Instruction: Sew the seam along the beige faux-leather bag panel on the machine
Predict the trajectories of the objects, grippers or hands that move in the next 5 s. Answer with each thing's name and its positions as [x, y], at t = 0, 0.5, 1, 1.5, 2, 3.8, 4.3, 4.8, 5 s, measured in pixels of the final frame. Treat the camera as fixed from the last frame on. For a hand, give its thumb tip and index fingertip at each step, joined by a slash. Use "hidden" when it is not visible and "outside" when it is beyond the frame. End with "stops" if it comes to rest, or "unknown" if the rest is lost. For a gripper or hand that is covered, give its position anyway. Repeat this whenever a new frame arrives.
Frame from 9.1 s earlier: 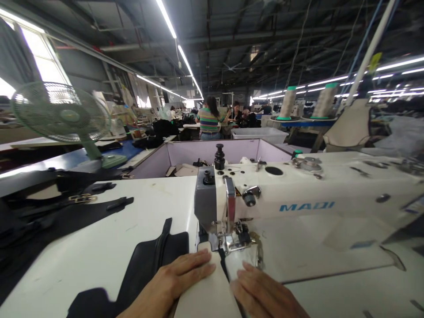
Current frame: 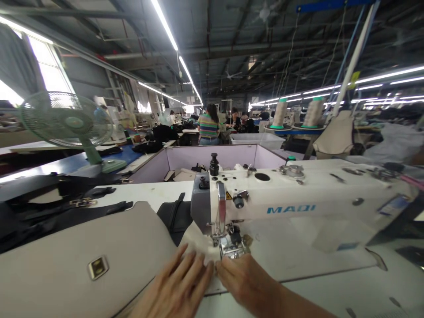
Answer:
beige faux-leather bag panel: [106, 265] [108, 250] [109, 244] [115, 235] [118, 232] hidden outside outside [88, 294]
right hand: [223, 271]/[222, 282] [219, 273]/[217, 277] [222, 258]/[214, 254] [224, 258]/[215, 249] [223, 258]/[215, 253] [228, 272]/[221, 263] outside/[142, 289] unknown

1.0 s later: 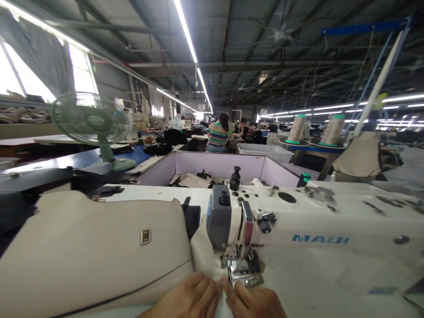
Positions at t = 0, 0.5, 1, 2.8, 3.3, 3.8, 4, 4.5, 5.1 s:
beige faux-leather bag panel: [116, 254] [122, 244] [125, 241] hidden outside outside [87, 315] [119, 301] [106, 316]
right hand: [236, 287]/[224, 280] [237, 286]/[225, 273] [235, 286]/[226, 278] [240, 305]/[233, 292] outside unknown

